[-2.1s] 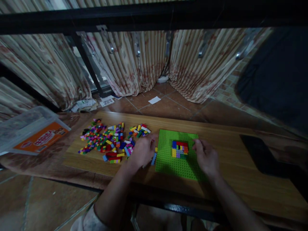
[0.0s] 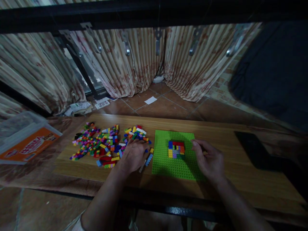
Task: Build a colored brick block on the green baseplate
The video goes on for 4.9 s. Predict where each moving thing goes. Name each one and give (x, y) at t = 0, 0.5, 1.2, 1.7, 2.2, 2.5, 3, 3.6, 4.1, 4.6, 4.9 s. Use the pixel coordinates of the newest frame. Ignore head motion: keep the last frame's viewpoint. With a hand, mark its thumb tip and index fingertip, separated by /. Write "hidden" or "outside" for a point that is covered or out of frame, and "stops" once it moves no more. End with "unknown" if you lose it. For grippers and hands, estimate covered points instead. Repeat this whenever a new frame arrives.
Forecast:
blue brick: hidden (157, 146) (173, 154) (177, 151) stops
left hand: (147, 151)/(148, 153) (156, 146)/(159, 143) (171, 155)/(174, 151) (168, 155)/(172, 150) (175, 162)/(178, 155) (175, 161)/(176, 154) (175, 162)/(176, 154) (173, 160)/(174, 151) (142, 153)/(145, 154) (124, 152)/(130, 149) (120, 148)/(125, 145)
right hand: (194, 145)/(191, 144) (189, 147)/(186, 146) (177, 157)/(173, 156) (180, 152)/(179, 151) (180, 150)/(180, 149) (187, 146)/(186, 146) (179, 148)/(182, 143) (182, 146)/(183, 143) (189, 143)/(189, 142) stops

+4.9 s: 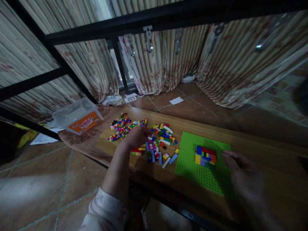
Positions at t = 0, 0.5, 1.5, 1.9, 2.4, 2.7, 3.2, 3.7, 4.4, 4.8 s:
blue brick: hidden hidden (191, 149) (203, 168) (209, 162) (205, 157) stops
left hand: (148, 139)/(152, 138) (152, 138)/(151, 138) (196, 150)/(190, 152) (213, 166)/(206, 171) (205, 160)/(202, 161) (201, 163)/(203, 158) (202, 168)/(205, 159) (202, 170)/(203, 158) (203, 170)/(203, 159) (205, 172)/(204, 159)
right hand: (224, 154)/(223, 153) (222, 155)/(222, 153) (214, 159)/(210, 151) (212, 172)/(205, 169) (215, 164)/(212, 164) (210, 159)/(209, 158) (211, 160)/(210, 160) (211, 160)/(211, 158) (212, 160)/(210, 155) (220, 158)/(216, 156)

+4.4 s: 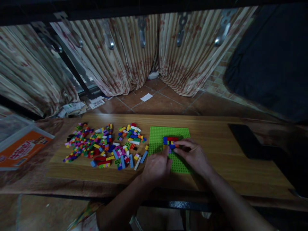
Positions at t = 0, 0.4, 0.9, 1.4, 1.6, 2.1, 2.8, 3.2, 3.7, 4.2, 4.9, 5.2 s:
left hand: (170, 160)/(170, 149) (172, 161)/(170, 149) (174, 164)/(170, 150) (175, 165)/(170, 150) (174, 164)/(170, 152) (117, 136)/(121, 136) (122, 150)/(129, 145) (134, 144)/(136, 142) (178, 156)/(177, 152) (174, 153)/(174, 155) (117, 146)/(123, 142) (116, 150)/(122, 143)
right hand: (175, 148)/(174, 144) (181, 144)/(179, 143) (175, 148)/(176, 147) (174, 149)/(176, 148) (174, 149)/(176, 148) (174, 151)/(175, 148) (173, 149)/(173, 148) (185, 140)/(185, 139) (194, 153)/(191, 150) (180, 152)/(177, 147) (146, 157)/(145, 154) (133, 151)/(128, 146)

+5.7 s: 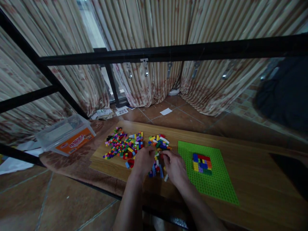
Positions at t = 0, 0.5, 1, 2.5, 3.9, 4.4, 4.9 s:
orange brick: hidden hidden (170, 149) (222, 157) (213, 159) stops
left hand: (153, 152)/(157, 155) (154, 150)/(154, 158) (159, 148)/(159, 154) (194, 167)/(194, 170) (195, 160)/(197, 164) (198, 160)/(198, 162) (199, 160)/(196, 156)
right hand: (165, 156)/(160, 153) (165, 160)/(160, 156) (170, 149)/(169, 144) (220, 160)/(225, 157) (215, 159)/(214, 159) (214, 159)/(212, 158) (213, 161)/(212, 158)

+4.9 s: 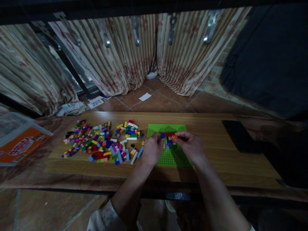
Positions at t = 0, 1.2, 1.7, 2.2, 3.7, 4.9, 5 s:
orange brick: (175, 137) (170, 146) (164, 146) stops
left hand: (163, 139)/(162, 136) (156, 143)/(160, 146) (158, 146)/(162, 149) (160, 145)/(163, 147) (148, 135)/(150, 142) (76, 131)/(78, 129) (75, 131)/(78, 129)
right hand: (173, 137)/(174, 135) (171, 147)/(169, 145) (167, 148)/(165, 148) (167, 147)/(164, 148) (193, 126)/(192, 125) (134, 153)/(132, 153) (134, 154)/(132, 152)

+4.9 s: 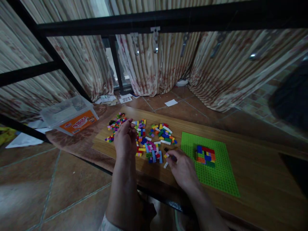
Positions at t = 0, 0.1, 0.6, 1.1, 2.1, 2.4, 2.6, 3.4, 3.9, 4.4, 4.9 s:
small red-orange brick: hidden hidden hidden hidden (182, 144) (175, 150) (171, 151) (171, 151) (171, 151) (171, 151) hidden
left hand: (131, 121)/(131, 120) (131, 121)/(131, 120) (146, 128)/(147, 128) (154, 133)/(157, 131) (177, 146)/(183, 140) (147, 134)/(149, 131) (143, 134)/(146, 132) (162, 136)/(163, 135) (160, 137)/(161, 136) (162, 139)/(166, 136) (171, 141)/(167, 138)
right hand: (169, 157)/(166, 155) (168, 157)/(165, 154) (166, 151)/(162, 148) (170, 149)/(165, 146) (181, 145)/(181, 140) (176, 152)/(171, 147) (174, 153)/(169, 148) (177, 148)/(173, 146) (181, 147)/(177, 145) stops

